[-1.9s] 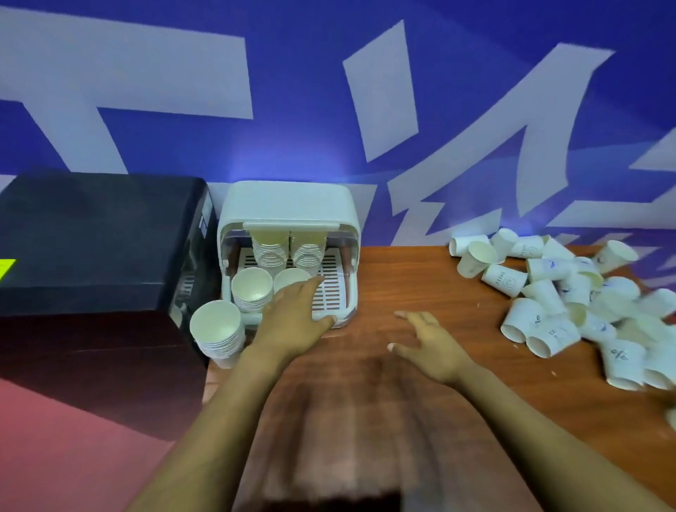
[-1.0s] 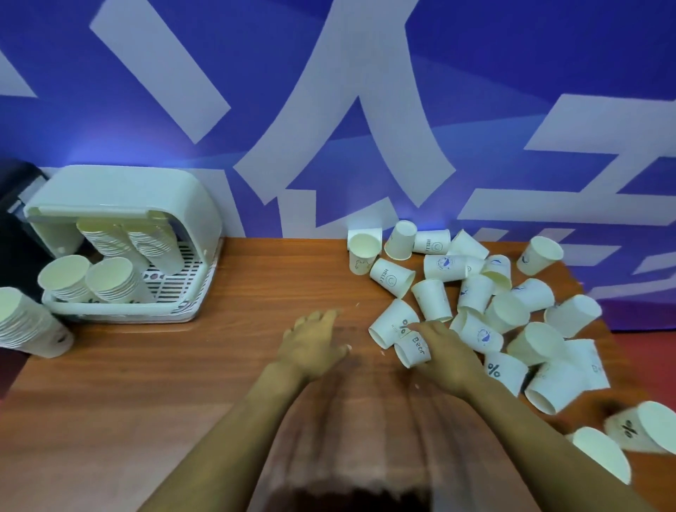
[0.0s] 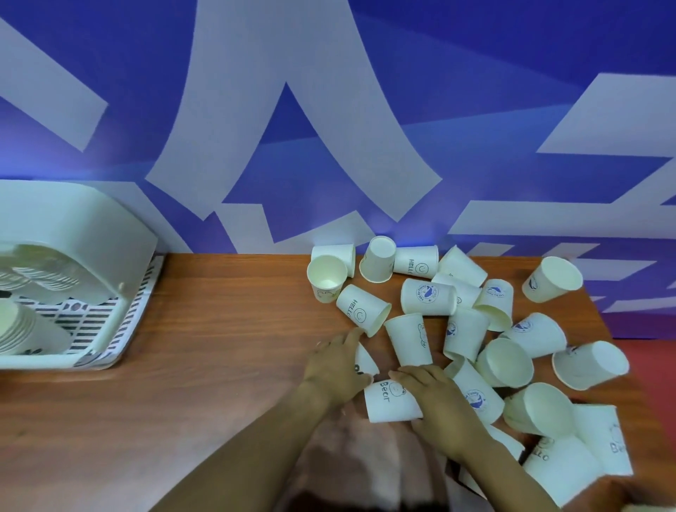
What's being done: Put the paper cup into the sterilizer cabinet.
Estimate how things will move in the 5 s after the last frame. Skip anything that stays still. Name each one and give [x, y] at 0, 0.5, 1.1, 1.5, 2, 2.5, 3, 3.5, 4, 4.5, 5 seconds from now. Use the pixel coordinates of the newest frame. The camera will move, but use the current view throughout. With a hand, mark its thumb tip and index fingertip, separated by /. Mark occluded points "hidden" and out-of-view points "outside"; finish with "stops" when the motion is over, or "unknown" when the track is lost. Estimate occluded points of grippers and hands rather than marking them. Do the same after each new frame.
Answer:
white paper cup with percent sign: [363, 361] [287, 358] [79, 385] outside outside outside outside stops
white paper cup with bear print: [392, 401] [347, 391] [187, 419] outside outside outside outside stops
left hand: [372, 375]/[361, 328] [290, 391]/[269, 341] [61, 422]/[49, 350] outside outside outside outside outside [3, 469]/[30, 417] outside outside/[347, 483]
right hand: [413, 416]/[388, 375] [348, 426]/[349, 355] [164, 448]/[184, 375] outside outside outside outside outside/[28, 364] [117, 504]/[141, 462] outside outside

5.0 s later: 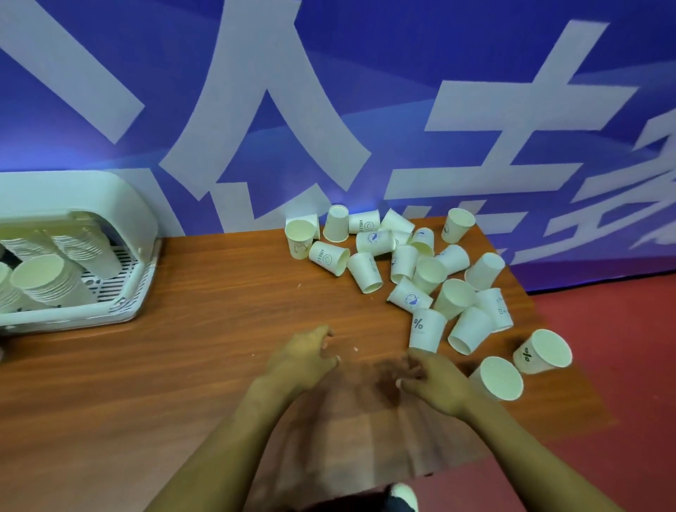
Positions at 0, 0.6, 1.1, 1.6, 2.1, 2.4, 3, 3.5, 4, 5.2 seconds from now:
white paper cup with percent sign: [426, 330] [429, 330] [427, 335] [376, 308] [257, 318] [176, 329] [113, 329] outside outside outside
white paper cup with black print: [496, 380] [479, 386] [470, 371] [434, 337] [349, 328] [277, 337] [221, 325] [108, 288] [41, 262] [34, 272]
left hand: [338, 353]/[335, 331] [443, 337]/[425, 306] [450, 337]/[426, 315] [402, 311]/[369, 278] [274, 320]/[243, 296] [181, 333]/[153, 309] [118, 339]/[99, 311] outside outside [66, 325]/[79, 291]
right hand: [397, 387]/[399, 377] [509, 410]/[474, 357] [502, 379]/[474, 335] [456, 343]/[448, 308] [340, 330]/[348, 304] [248, 344]/[269, 302] [196, 344]/[209, 294] [57, 307]/[83, 255] outside/[14, 225] [125, 330]/[141, 293]

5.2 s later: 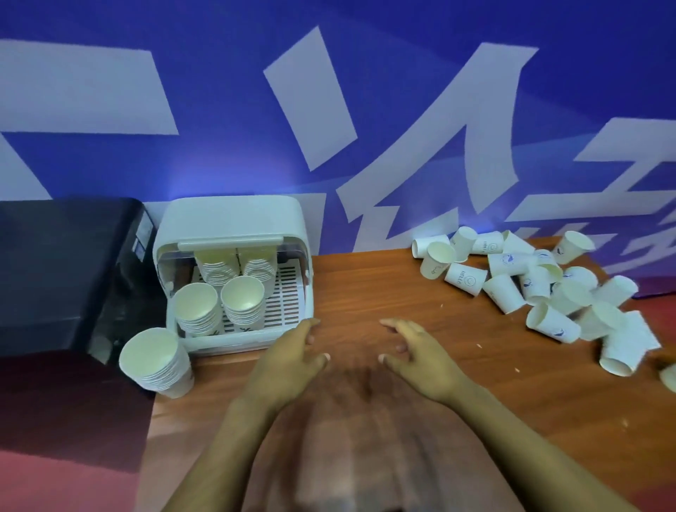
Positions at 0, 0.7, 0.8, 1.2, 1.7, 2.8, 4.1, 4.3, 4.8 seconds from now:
white paper cup with hello smiley: [466, 279] [466, 279] [466, 279] [466, 279] [469, 277] [480, 298] [231, 300] [199, 282] [193, 287]
white paper cup with bear print: [505, 293] [505, 293] [505, 293] [505, 293] [501, 293] [529, 312] [305, 310] [271, 293] [238, 281]
left hand: [330, 351]/[324, 317] [510, 330]/[492, 298] [508, 329]/[490, 298] [493, 303]/[488, 270] [476, 286]/[483, 262] [501, 312]/[471, 273] [245, 316]/[215, 271] [215, 297]/[183, 253] [208, 292]/[175, 261]
right hand: [379, 356]/[378, 319] [549, 326]/[540, 304] [548, 326]/[540, 305] [536, 293]/[531, 273] [500, 291]/[501, 272] [526, 312]/[523, 273] [306, 333]/[312, 284] [273, 312]/[278, 261] [232, 296]/[241, 247]

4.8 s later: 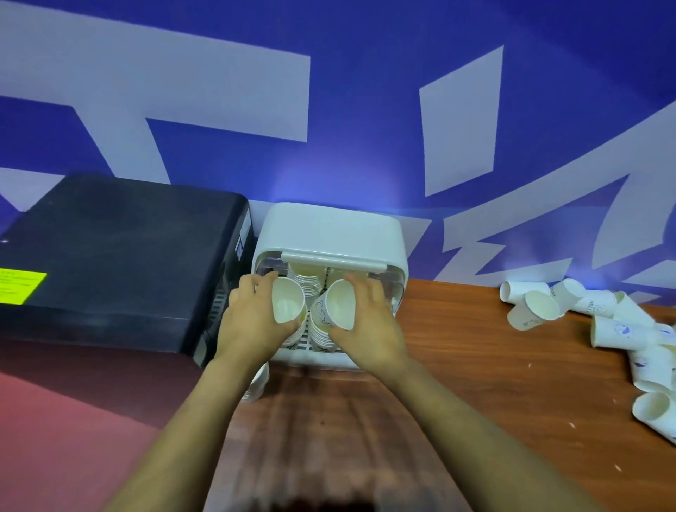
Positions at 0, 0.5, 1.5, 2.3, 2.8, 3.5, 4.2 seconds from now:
white paper cup with hello smiley: [288, 302] [291, 314] [280, 313] stops
white paper cup with bear print: [335, 306] [326, 321] [328, 315] stops
white paper cup with small print: [533, 310] [533, 310] [533, 310] [533, 310] [539, 307] [529, 309] [534, 356]
white paper cup with bear print: [521, 291] [521, 291] [521, 291] [521, 291] [521, 291] [533, 296] [585, 355]
left hand: [303, 311]/[275, 271] [303, 326]/[279, 284] [416, 368]/[410, 329] [583, 332]/[565, 292] [561, 322]/[539, 279] [544, 316]/[530, 291] [574, 372]/[533, 325]
right hand: [328, 323]/[344, 271] [313, 339]/[337, 291] [463, 380]/[464, 350] [635, 343]/[622, 306] [568, 306]/[552, 277] [555, 308]/[544, 286] [600, 365]/[583, 320]

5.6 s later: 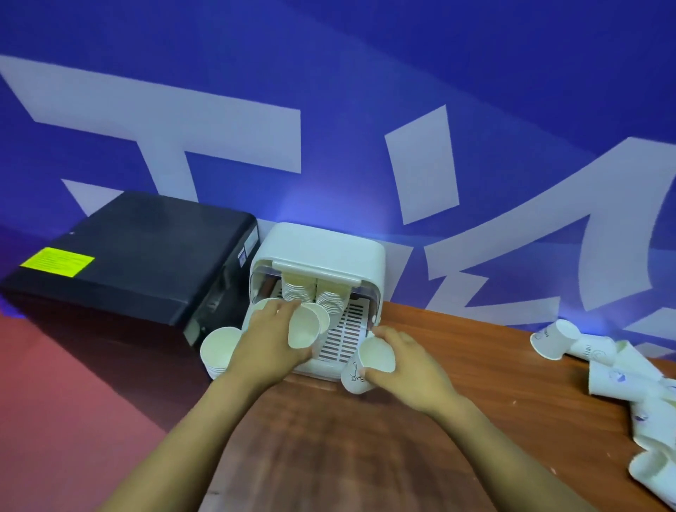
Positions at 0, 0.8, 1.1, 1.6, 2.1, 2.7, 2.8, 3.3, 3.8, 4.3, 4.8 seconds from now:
white paper cup with small print: [307, 326] [269, 305] [275, 313] stops
white paper cup with bear print: [367, 365] [304, 317] stops
white paper cup with blue logo: [655, 474] [655, 474] [655, 474] [655, 474] [655, 474] [655, 474] [655, 474] [655, 474] [655, 474] [665, 490] [659, 485]
left hand: [315, 345]/[300, 294] [278, 322]/[271, 282] [280, 333]/[273, 288] [279, 333]/[274, 287] [398, 397]/[390, 338] outside/[566, 454] [576, 508]/[552, 445] [609, 487]/[586, 454] outside/[673, 472] [664, 490]/[669, 444] [674, 498]/[648, 448]
right hand: [361, 369]/[370, 328] [294, 321]/[312, 286] [292, 331]/[312, 298] [325, 359]/[341, 320] [456, 441]/[470, 391] outside outside outside outside outside outside

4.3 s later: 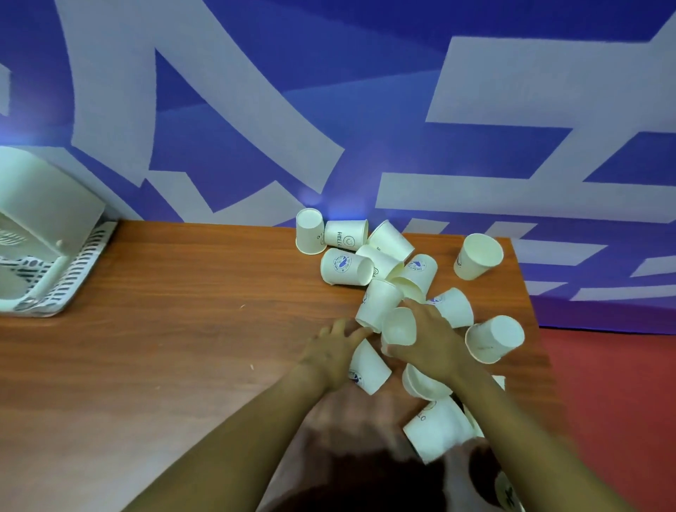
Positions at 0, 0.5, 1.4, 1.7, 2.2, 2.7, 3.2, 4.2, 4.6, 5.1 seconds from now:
white paper cup with blue logo: [368, 366] [355, 363] [117, 363] outside outside outside outside outside outside outside
white paper cup: [398, 330] [391, 327] [202, 350] [99, 363] [57, 360] outside outside outside outside outside
left hand: [345, 368]/[370, 323] [337, 376]/[342, 331] [121, 364]/[124, 302] outside/[12, 323] outside outside outside outside outside outside
right hand: [381, 346]/[404, 298] [379, 340]/[397, 293] [179, 364]/[212, 323] [80, 378]/[119, 318] [47, 374]/[83, 314] outside outside outside outside outside

